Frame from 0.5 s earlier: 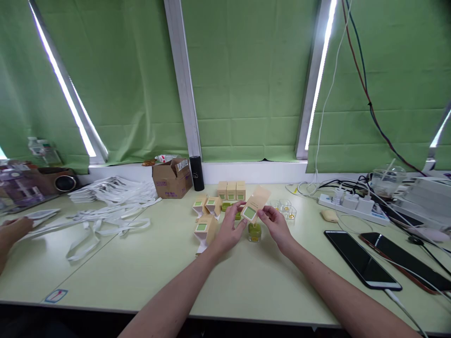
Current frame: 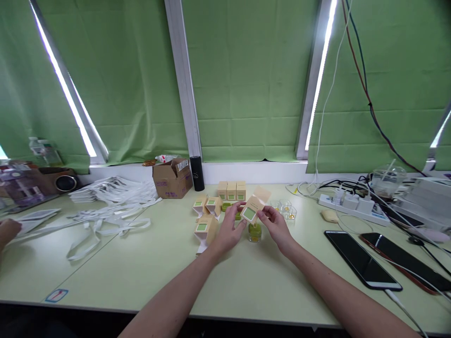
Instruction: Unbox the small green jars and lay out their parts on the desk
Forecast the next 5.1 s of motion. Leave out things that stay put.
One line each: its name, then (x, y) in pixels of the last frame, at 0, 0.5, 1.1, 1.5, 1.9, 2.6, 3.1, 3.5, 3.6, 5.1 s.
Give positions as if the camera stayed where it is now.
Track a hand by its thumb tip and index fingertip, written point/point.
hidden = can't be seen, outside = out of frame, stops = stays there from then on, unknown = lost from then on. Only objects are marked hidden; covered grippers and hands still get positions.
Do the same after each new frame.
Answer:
tan carton with green label: (255, 205) (255, 204) (254, 205) (256, 205) (256, 205) (255, 207) (255, 208) (256, 210) (257, 210) (262, 218)
left hand: (247, 219)/(246, 205) (247, 218)/(246, 205) (246, 221)/(246, 206) (244, 225)/(245, 205) (248, 220)/(246, 209) (248, 220)/(246, 208) (242, 212)/(247, 207) (235, 206)/(243, 214) (236, 206)/(242, 215) (243, 218)/(246, 216)

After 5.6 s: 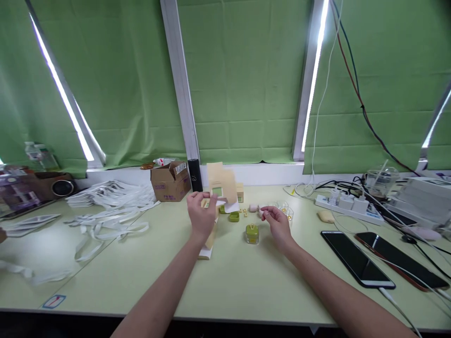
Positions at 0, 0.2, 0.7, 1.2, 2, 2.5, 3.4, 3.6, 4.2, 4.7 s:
tan carton with green label: (222, 186) (207, 194) (179, 229) (188, 234) (190, 233) stops
green jar lid with gold stem: (252, 231) (252, 231) (252, 231) (252, 231) (252, 231) (252, 231) (254, 226) (251, 216) (246, 215) (244, 214)
clear square jar base: (252, 239) (252, 239) (252, 239) (252, 239) (252, 239) (252, 239) (256, 234) (257, 219) (253, 217) (251, 214)
left hand: (215, 195)/(212, 201) (199, 196)/(196, 205) (169, 226)/(163, 236) (183, 233)/(177, 243) (186, 229)/(176, 244) (187, 227)/(177, 243) (254, 235)/(253, 225) (252, 220)/(250, 217) (251, 224)/(248, 208) (248, 222)/(243, 207)
right hand: (263, 209)/(261, 211) (263, 210)/(261, 211) (262, 211)/(260, 213) (260, 212)/(259, 214) (261, 212)/(259, 214) (260, 212)/(259, 213) (261, 215)/(260, 214) (262, 222)/(258, 213) (254, 220)/(253, 214) (249, 227)/(254, 210)

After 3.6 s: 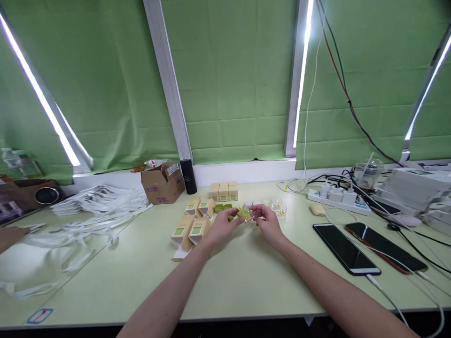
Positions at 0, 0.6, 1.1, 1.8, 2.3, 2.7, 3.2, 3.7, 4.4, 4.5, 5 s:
green jar lid with gold stem: (244, 214) (239, 214) (237, 212) (240, 216) (238, 220) (234, 216) (226, 212) (227, 212) (227, 212) (228, 211) (235, 221)
clear square jar base: (250, 217) (246, 216) (244, 212) (245, 219) (244, 222) (241, 219) (246, 214) (271, 209) (269, 210) (267, 211) hidden
white inner jar cup: hidden hidden hidden hidden hidden hidden (232, 212) (233, 212) (234, 211) (235, 212) (241, 221)
left hand: (246, 218)/(243, 216) (244, 223)/(241, 207) (242, 220)/(237, 206) (235, 211)/(237, 214) (236, 215)/(238, 219) (230, 209)/(230, 216) (224, 204)/(223, 212) (225, 204)/(225, 212) (226, 205)/(226, 213) (227, 206)/(227, 214) (237, 219)/(235, 221)
right hand: (256, 219)/(251, 211) (247, 218)/(246, 212) (242, 225)/(247, 208) (245, 221)/(243, 215) (240, 228)/(240, 215) (240, 228)/(241, 215) (250, 221)/(249, 208) (272, 211)/(268, 212) (273, 211)/(268, 204) (268, 210)/(262, 203) (246, 226)/(237, 215)

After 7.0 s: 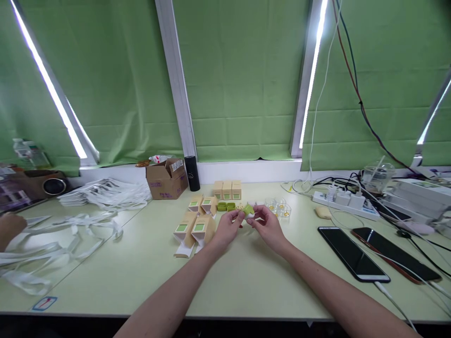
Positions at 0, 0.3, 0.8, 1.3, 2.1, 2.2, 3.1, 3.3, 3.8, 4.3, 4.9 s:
green jar lid with gold stem: (248, 210) (249, 209) (243, 215) (241, 217) (242, 216) (245, 217) (241, 210) (240, 210) (236, 207) stops
white inner jar cup: (252, 214) (254, 211) (250, 216) (248, 218) (249, 216) (252, 214) (260, 204) (260, 204) (261, 206) (251, 208) (252, 210)
left hand: (247, 211)/(249, 219) (246, 215)/(243, 218) (247, 218)/(247, 206) (246, 219)/(249, 211) (245, 220)/(248, 211) (247, 225)/(248, 211) (239, 216)/(238, 204) (237, 215)/(237, 204) (234, 212)/(231, 202) stops
right hand: (247, 219)/(252, 213) (254, 217)/(254, 208) (254, 221)/(246, 211) (251, 222)/(244, 212) (253, 220)/(247, 211) (254, 219)/(249, 211) (265, 202)/(259, 205) (264, 203)/(260, 202) (258, 211)/(261, 197) (258, 211)/(248, 206) (258, 213)/(248, 208)

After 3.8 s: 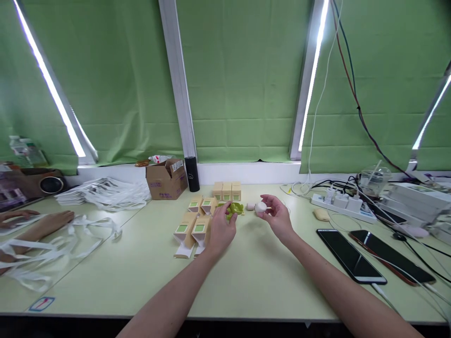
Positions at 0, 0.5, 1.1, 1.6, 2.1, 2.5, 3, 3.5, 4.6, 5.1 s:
green jar lid with gold stem: (236, 208) (235, 207) (235, 207) (235, 207) (236, 208) (236, 208) (236, 207) (238, 206) (248, 213) (251, 216)
white inner jar cup: (261, 207) (251, 209) (251, 211) (252, 210) (252, 211) (251, 211) (252, 211) (251, 212) hidden hidden
left hand: (234, 213)/(232, 203) (233, 213)/(230, 203) (233, 213)/(231, 202) (233, 213)/(231, 202) (233, 213)/(231, 203) (234, 213)/(231, 202) (234, 213)/(231, 202) (236, 213)/(232, 201) (244, 215)/(249, 224) (242, 217)/(244, 210)
right hand: (258, 212)/(261, 198) (258, 212)/(248, 208) (257, 215)/(248, 210) (260, 216)/(252, 206) (256, 214)/(253, 212) (256, 213)/(253, 212) (256, 215)/(253, 210) (260, 205)/(256, 198) (249, 221)/(251, 207) (250, 222)/(252, 209)

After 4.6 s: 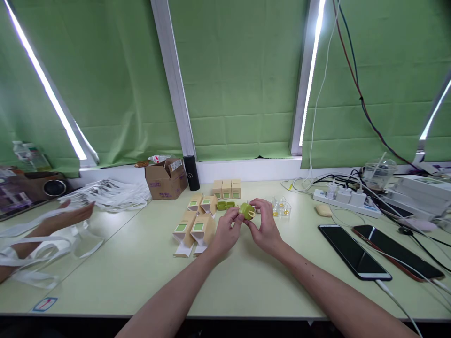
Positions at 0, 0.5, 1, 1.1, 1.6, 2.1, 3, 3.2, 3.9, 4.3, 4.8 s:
left hand: (243, 213)/(247, 222) (240, 215)/(243, 208) (241, 215)/(243, 213) (241, 215)/(243, 214) (240, 217)/(240, 220) (242, 219)/(241, 222) (244, 219)/(243, 210) (244, 219)/(244, 207) (244, 221)/(245, 209) (247, 223)/(250, 211) (246, 222)/(250, 210)
right hand: (248, 219)/(250, 205) (249, 220)/(250, 207) (249, 221)/(248, 208) (249, 221)/(248, 208) (248, 223)/(247, 210) (248, 224)/(247, 212) (248, 216)/(246, 202) (248, 218)/(250, 201) (252, 219)/(246, 211) (253, 217)/(245, 218) (254, 215)/(249, 219)

